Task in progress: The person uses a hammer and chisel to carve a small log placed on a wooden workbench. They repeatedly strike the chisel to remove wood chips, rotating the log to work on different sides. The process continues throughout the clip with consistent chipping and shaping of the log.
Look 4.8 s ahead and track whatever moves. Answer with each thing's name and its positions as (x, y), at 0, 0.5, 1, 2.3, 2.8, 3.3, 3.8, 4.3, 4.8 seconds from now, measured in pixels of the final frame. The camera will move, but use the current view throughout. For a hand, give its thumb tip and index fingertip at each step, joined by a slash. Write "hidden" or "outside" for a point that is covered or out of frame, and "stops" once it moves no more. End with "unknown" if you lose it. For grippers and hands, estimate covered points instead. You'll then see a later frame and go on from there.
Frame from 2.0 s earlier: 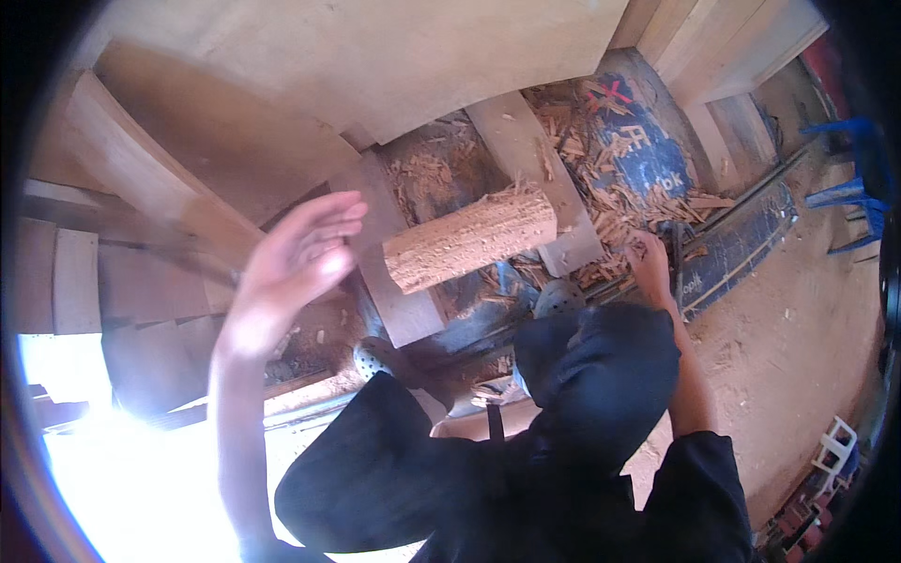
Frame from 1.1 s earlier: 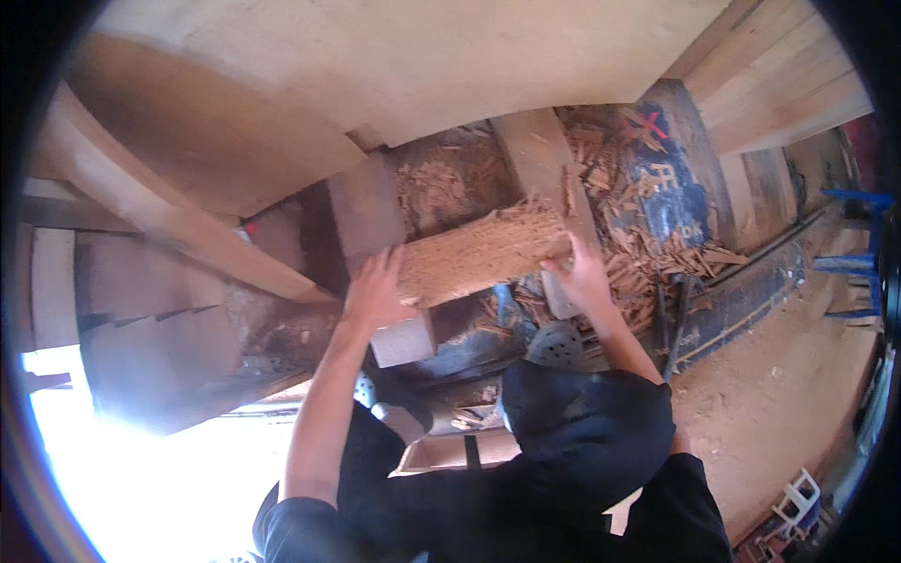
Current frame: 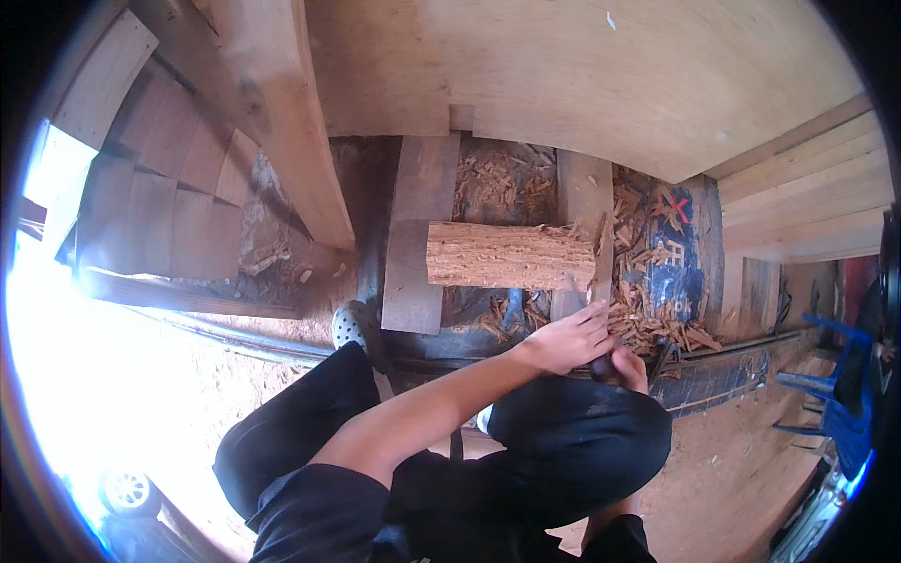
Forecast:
wooden-handled chisel: (594, 345) (528, 320) (518, 338) (523, 350) (524, 353) (523, 323) (494, 316) (478, 298) (478, 279)
claw hammer with blue handle: (659, 370) (659, 370) (659, 370) (584, 301) (583, 307) (580, 304) (577, 306) (583, 302) (592, 249)
left hand: (579, 356)/(613, 335) (541, 346)/(545, 319) (520, 360)/(522, 334) (507, 365)/(521, 348) (512, 365)/(526, 349) (524, 346)/(519, 310) (509, 289)/(502, 282) (518, 282)/(526, 246) (503, 270)/(512, 241)
right hand: (622, 355)/(606, 352) (650, 384)/(648, 385) (640, 392)/(641, 394) (572, 360)/(571, 353) (565, 357)/(576, 349) (563, 354)/(579, 343) (556, 353)/(576, 339) (574, 352)/(581, 347) (607, 300)/(613, 297)

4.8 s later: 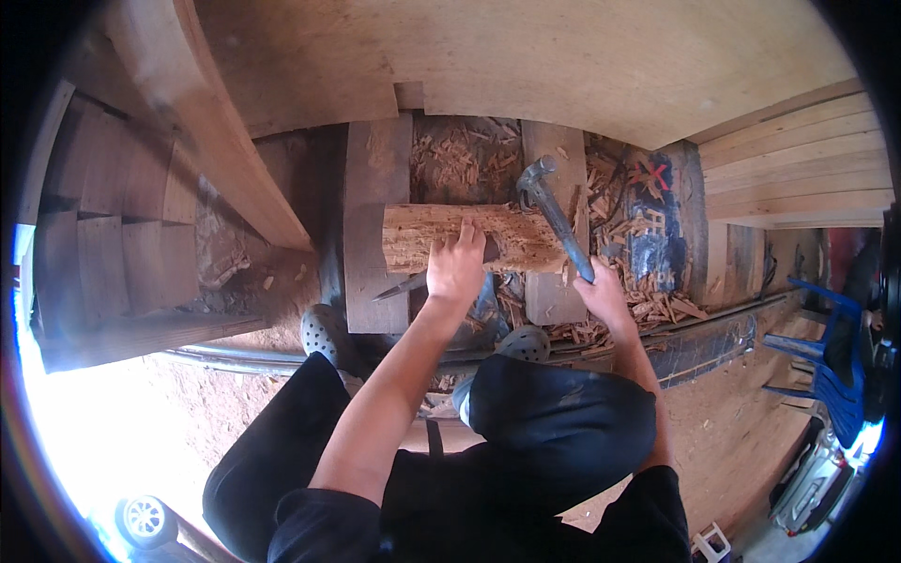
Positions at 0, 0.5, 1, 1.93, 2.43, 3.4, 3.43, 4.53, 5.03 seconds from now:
wooden-handled chisel: (438, 272) (442, 276) (441, 272) (442, 274) (441, 275) (439, 277) (440, 278) (499, 273) (492, 312)
claw hammer with blue handle: (560, 227) (592, 233) (587, 238) (605, 250) (564, 197) (600, 250) (608, 253) (624, 316) (609, 308)
left hand: (466, 258)/(472, 226) (474, 260)/(479, 235) (471, 259)/(477, 237) (470, 261)/(474, 234) (469, 261)/(475, 240) (470, 266)/(475, 243) (470, 266)/(475, 243) (524, 283)/(522, 260) (514, 339)/(526, 327)
right hand: (580, 279)/(587, 276) (618, 279)/(624, 270) (605, 290)/(611, 282) (572, 290)/(584, 297) (571, 225)/(583, 217) (617, 264)/(621, 253) (621, 269)/(628, 260) (573, 348)/(581, 355) (566, 346)/(575, 352)

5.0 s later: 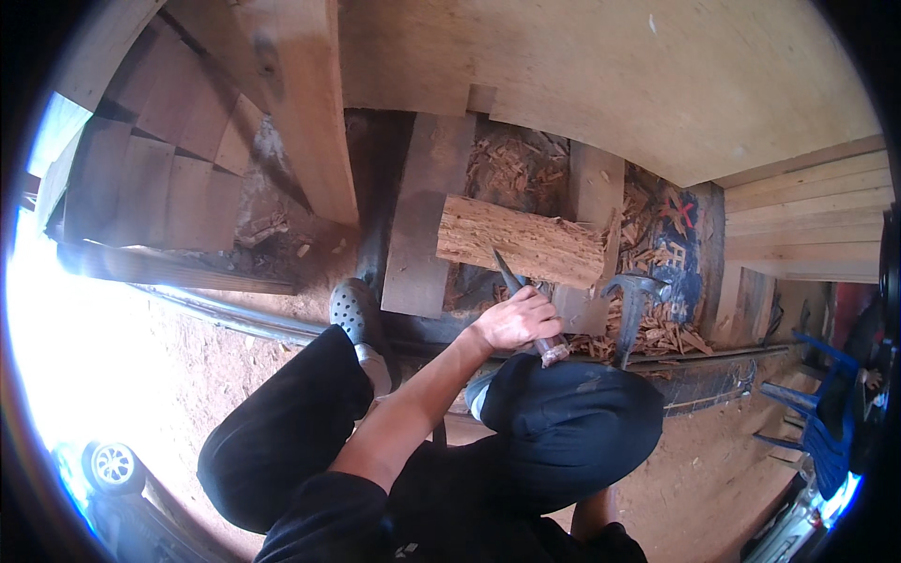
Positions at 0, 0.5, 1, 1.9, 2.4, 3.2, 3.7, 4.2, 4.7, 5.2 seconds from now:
wooden-handled chisel: (527, 308) (518, 282) (506, 269) (526, 256) stops
claw hammer with blue handle: (628, 324) (589, 288) (579, 287) (618, 328) (605, 326) (600, 323) (584, 327) (593, 315) (726, 431) (696, 426)
left hand: (542, 336)/(556, 325) (546, 303)/(548, 280) (547, 275)/(523, 255) (537, 267)/(537, 246) (554, 269)/(548, 241) (546, 271)/(545, 243) stops
right hand: (585, 354)/(592, 362) (571, 342)/(579, 348) (566, 339)/(581, 338) (601, 405)/(612, 398) (594, 391)/(603, 365) (583, 370)/(594, 358) (571, 385)/(578, 373) (570, 363)/(579, 353) (656, 392)/(663, 399) (622, 383)/(627, 390)

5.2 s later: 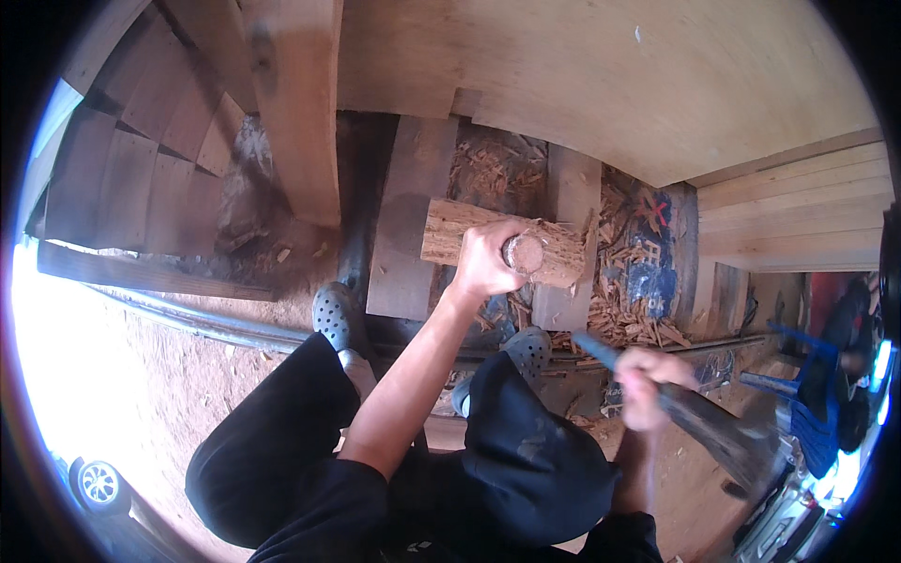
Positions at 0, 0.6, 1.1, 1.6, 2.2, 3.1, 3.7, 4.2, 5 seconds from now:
wooden-handled chisel: (515, 251) (515, 247) (515, 253) (521, 251) (524, 255) (534, 255) (438, 208) (505, 233) (514, 239)
claw hammer with blue handle: (687, 405) (565, 321) (565, 322) (596, 323) (574, 285) (589, 302) (594, 310) (606, 305) (589, 297)
left hand: (529, 262)/(525, 237) (528, 263)/(525, 236) (532, 267)/(528, 241) (527, 264)/(530, 239) (527, 274)/(536, 254) (523, 272)/(541, 255) (483, 219)/(468, 205) (521, 248)/(522, 222) (530, 254)/(532, 226)
right hand: (613, 370)/(617, 377) (557, 355)/(566, 343) (560, 348)/(567, 335) (573, 362)/(579, 367) (560, 325)/(560, 327) (575, 341)/(575, 347) (576, 348)/(578, 348) (577, 341)/(582, 339) (573, 319)/(579, 299)

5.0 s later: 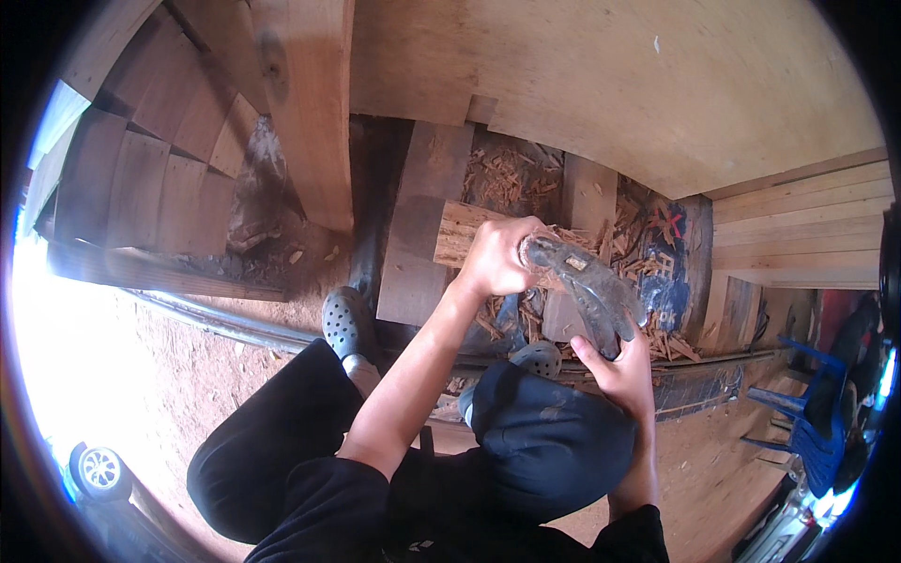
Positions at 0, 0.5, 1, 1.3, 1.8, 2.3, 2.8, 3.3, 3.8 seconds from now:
claw hammer with blue handle: (598, 312) (592, 308) (590, 306) (690, 310) (713, 337) (719, 381) (709, 372) (696, 362) (595, 327)
right hand: (581, 335)/(588, 314) (566, 333)/(576, 318) (561, 328)/(575, 319) (631, 338)/(650, 332) (648, 343)/(663, 339) (649, 351)/(661, 357) (651, 354)/(668, 344) (634, 342)/(644, 341) (576, 347)/(581, 325)

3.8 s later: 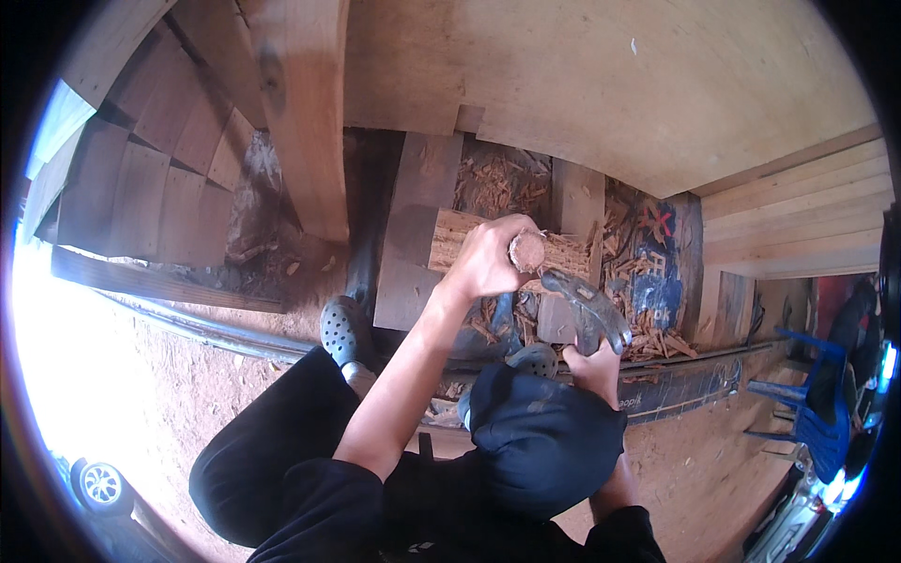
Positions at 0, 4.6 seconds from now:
claw hammer with blue handle: (588, 325) (623, 331)
left hand: (537, 270)/(531, 242) (522, 258)/(525, 230)
right hand: (571, 346)/(575, 324) (592, 364)/(596, 357)

